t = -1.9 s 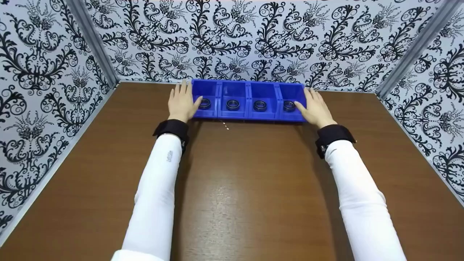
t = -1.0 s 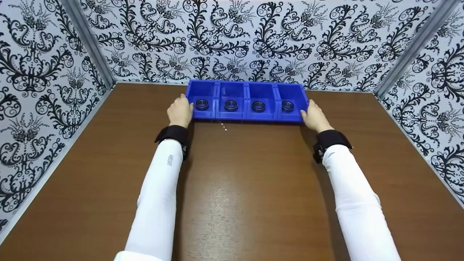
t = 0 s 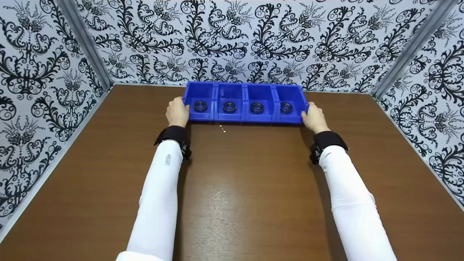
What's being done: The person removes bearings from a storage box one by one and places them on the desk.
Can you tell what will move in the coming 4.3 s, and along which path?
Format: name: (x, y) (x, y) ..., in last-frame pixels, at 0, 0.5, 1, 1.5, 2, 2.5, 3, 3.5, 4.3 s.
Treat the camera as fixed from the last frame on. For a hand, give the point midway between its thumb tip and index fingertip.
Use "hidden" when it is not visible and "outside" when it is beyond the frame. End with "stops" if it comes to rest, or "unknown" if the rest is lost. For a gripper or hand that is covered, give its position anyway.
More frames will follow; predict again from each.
blue four-compartment storage box: (244, 103) (244, 103) (244, 106) (245, 109) (246, 112) (246, 115) (247, 119) (249, 124) (250, 131)
black and silver ring bearing: (286, 108) (286, 108) (287, 112) (288, 115) (289, 118) (290, 121) (292, 125) (294, 129) (297, 136)
black and silver ring bearing: (257, 108) (257, 108) (257, 111) (257, 114) (259, 117) (259, 120) (260, 124) (262, 129) (263, 136)
left hand: (188, 104) (187, 104) (186, 107) (186, 109) (186, 113) (185, 116) (186, 121) (186, 125) (184, 133)
right hand: (307, 109) (308, 112) (308, 113) (308, 116) (309, 120) (311, 123) (314, 128) (316, 133) (320, 141)

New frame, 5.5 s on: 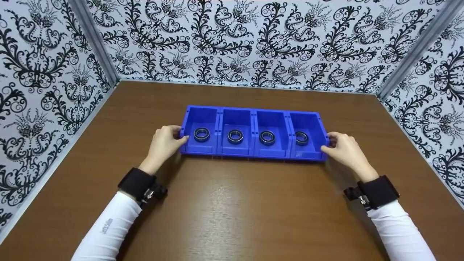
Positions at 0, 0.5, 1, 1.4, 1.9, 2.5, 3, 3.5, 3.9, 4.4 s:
right hand: (326, 144) (325, 144) (326, 143) (322, 141) (307, 142) (300, 142) (300, 143) (298, 142) stops

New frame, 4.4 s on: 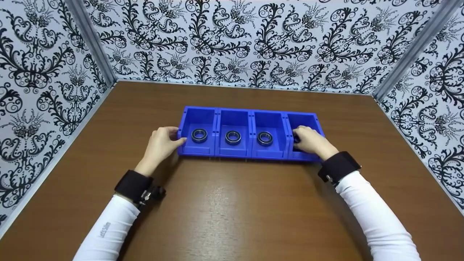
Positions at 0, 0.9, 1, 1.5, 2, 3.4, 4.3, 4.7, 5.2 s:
black and silver ring bearing: (298, 138) (299, 136) (299, 136) (301, 134) (302, 132) (306, 127) (309, 128) (310, 132) (312, 139)
right hand: (294, 144) (296, 138) (297, 137) (297, 136) (298, 133) (299, 129) (302, 131) (303, 135) (306, 141)

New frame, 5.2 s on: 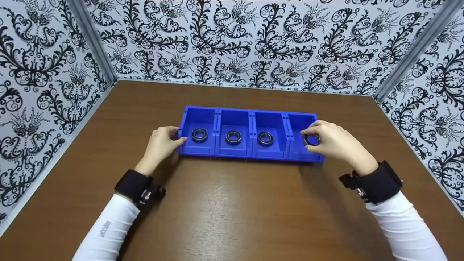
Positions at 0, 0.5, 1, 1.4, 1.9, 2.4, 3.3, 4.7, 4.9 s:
black and silver ring bearing: (312, 139) (313, 147) (314, 156) (315, 162) (314, 170) (314, 176) (311, 187) (310, 191) (310, 191)
right hand: (306, 142) (306, 150) (307, 158) (308, 165) (307, 173) (307, 181) (307, 193) (305, 195) (304, 195)

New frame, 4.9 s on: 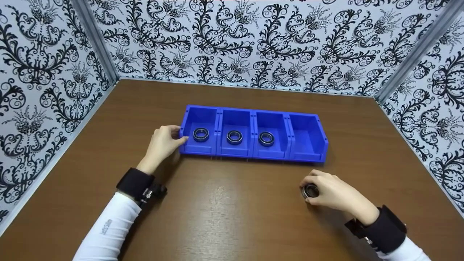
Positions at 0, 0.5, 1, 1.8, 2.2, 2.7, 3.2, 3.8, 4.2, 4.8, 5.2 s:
right hand: (305, 195) (305, 195) (304, 194) (305, 183) (303, 175) (298, 165) (293, 154) (283, 143) (279, 137) (272, 134) (269, 134)

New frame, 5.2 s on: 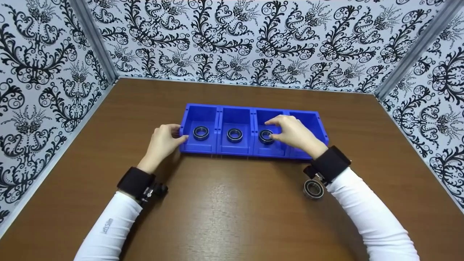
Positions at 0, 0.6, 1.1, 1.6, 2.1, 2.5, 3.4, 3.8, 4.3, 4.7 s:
right hand: (269, 132) (265, 133) (264, 134) (265, 139) (265, 141) (264, 141) (262, 141) (263, 140) (264, 138) (265, 136)

